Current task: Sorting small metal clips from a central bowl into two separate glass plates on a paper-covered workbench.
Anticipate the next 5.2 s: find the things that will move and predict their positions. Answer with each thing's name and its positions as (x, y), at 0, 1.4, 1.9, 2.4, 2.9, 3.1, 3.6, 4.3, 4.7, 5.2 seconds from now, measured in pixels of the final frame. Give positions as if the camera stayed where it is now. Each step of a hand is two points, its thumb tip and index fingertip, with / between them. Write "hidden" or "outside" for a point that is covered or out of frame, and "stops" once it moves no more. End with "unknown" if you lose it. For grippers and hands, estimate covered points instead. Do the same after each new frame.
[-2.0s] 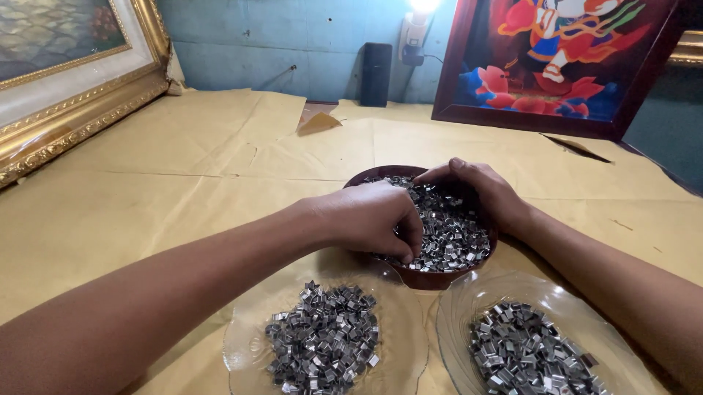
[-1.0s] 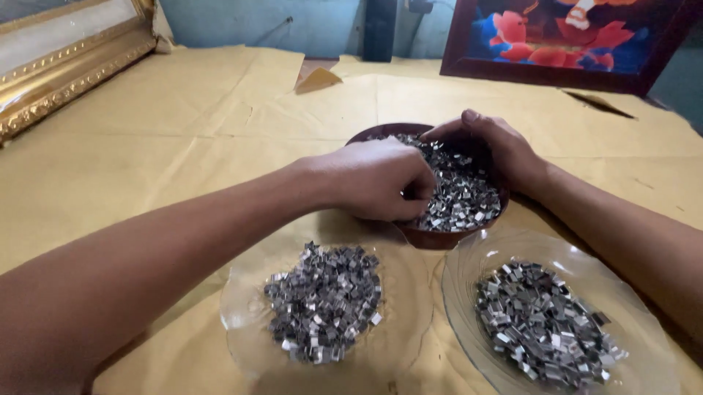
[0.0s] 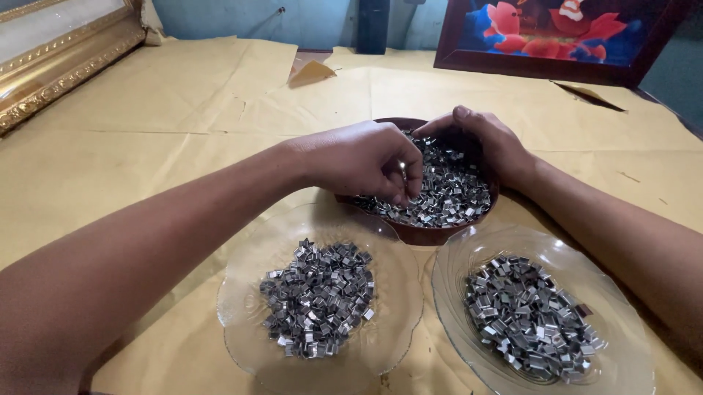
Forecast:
small metal clips: (403, 168) (405, 204) (403, 204) (405, 201) (410, 196) (413, 194) (421, 194) (440, 235) (427, 241) hidden
left hand: (403, 204)/(416, 200) (409, 209)/(407, 199) (407, 205)/(408, 201) (410, 203)/(406, 197) (412, 204)/(411, 199) (412, 197)/(412, 196) (420, 201)/(421, 201) (439, 241)/(472, 221) (422, 244)/(466, 228) (417, 185)/(421, 178)

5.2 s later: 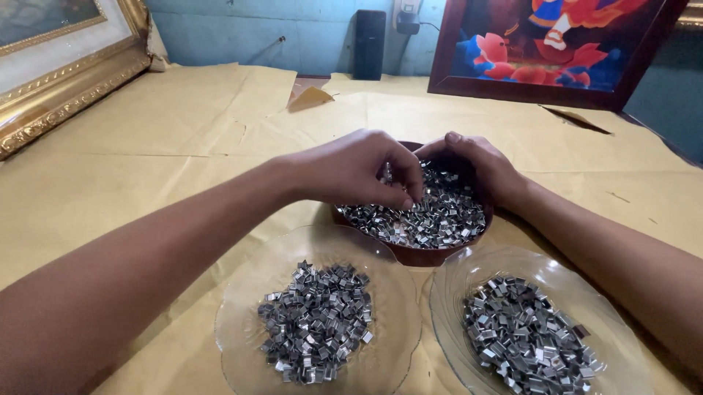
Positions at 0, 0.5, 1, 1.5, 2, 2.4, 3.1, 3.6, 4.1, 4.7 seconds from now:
small metal clip: hidden hidden (427, 224) (398, 244) hidden hidden hidden hidden hidden hidden
left hand: (415, 210)/(418, 202) (412, 227)/(421, 229) (429, 222)/(425, 218) (395, 256)/(409, 240) (408, 228)/(414, 228) (407, 231)/(417, 228) (411, 227)/(410, 225) (399, 228)/(406, 230) (397, 224)/(398, 225) (404, 223)/(411, 226)

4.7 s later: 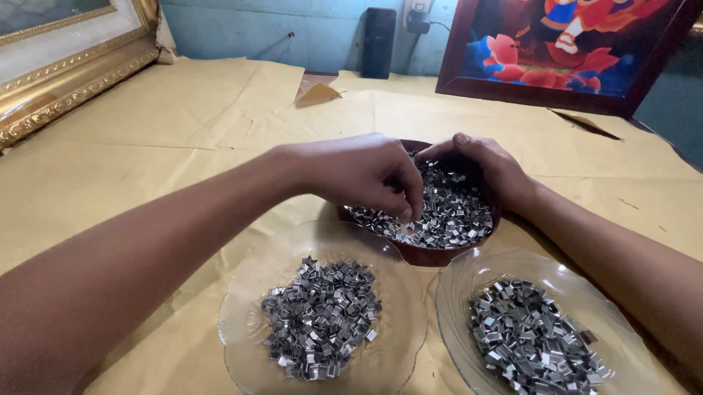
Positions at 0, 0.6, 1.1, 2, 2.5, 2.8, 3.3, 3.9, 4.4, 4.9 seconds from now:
small metal clip: hidden hidden (401, 234) (426, 230) hidden hidden hidden hidden hidden hidden
left hand: (411, 220)/(418, 224) (420, 210)/(421, 209) (404, 236)/(405, 231) (426, 234)/(434, 229) (399, 252)/(424, 256) (402, 218)/(405, 216) (397, 228)/(401, 225) (394, 223)/(400, 222) (404, 221)/(409, 223) (404, 229)/(407, 226)

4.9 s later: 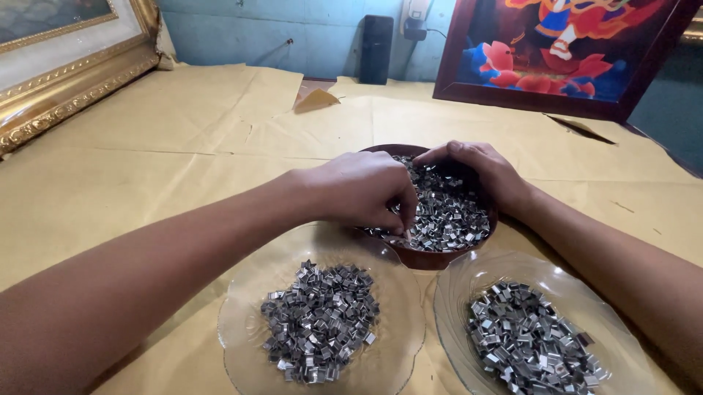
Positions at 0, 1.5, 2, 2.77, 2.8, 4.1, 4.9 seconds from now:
left hand: (405, 232)/(409, 229) (379, 129)/(379, 130) (345, 152)/(353, 159) (343, 149)/(341, 168) (343, 148)/(341, 168) (342, 152)/(343, 164) (341, 151)/(346, 161)
right hand: (448, 142)/(422, 155) (446, 146)/(418, 160) (395, 213)/(402, 205) (413, 218)/(407, 215) (413, 218)/(408, 215) (400, 208)/(394, 205) (394, 210)/(391, 205)

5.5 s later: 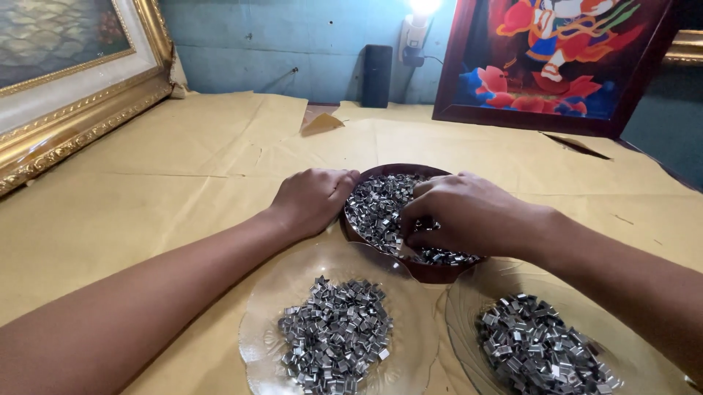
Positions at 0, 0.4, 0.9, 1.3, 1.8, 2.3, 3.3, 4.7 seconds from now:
right hand: (409, 244)/(409, 234) (390, 226)/(389, 225) (408, 241)/(405, 232) (403, 240)/(401, 236) (408, 222)/(402, 220) (409, 231)/(408, 221) (397, 230)/(400, 221) (404, 228)/(384, 215)

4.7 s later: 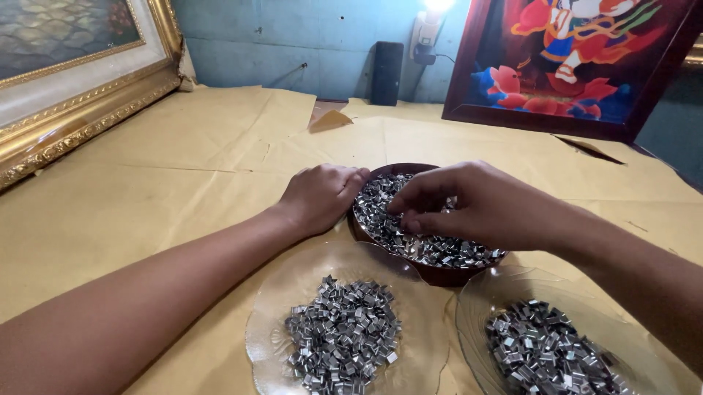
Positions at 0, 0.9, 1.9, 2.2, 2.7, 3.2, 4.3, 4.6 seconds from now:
right hand: (413, 227)/(392, 213) (417, 251)/(424, 244) (420, 231)/(431, 238) (419, 231)/(426, 235) (418, 241)/(423, 240) (409, 230)/(404, 230) (415, 244)/(411, 239) (415, 244)/(421, 238)

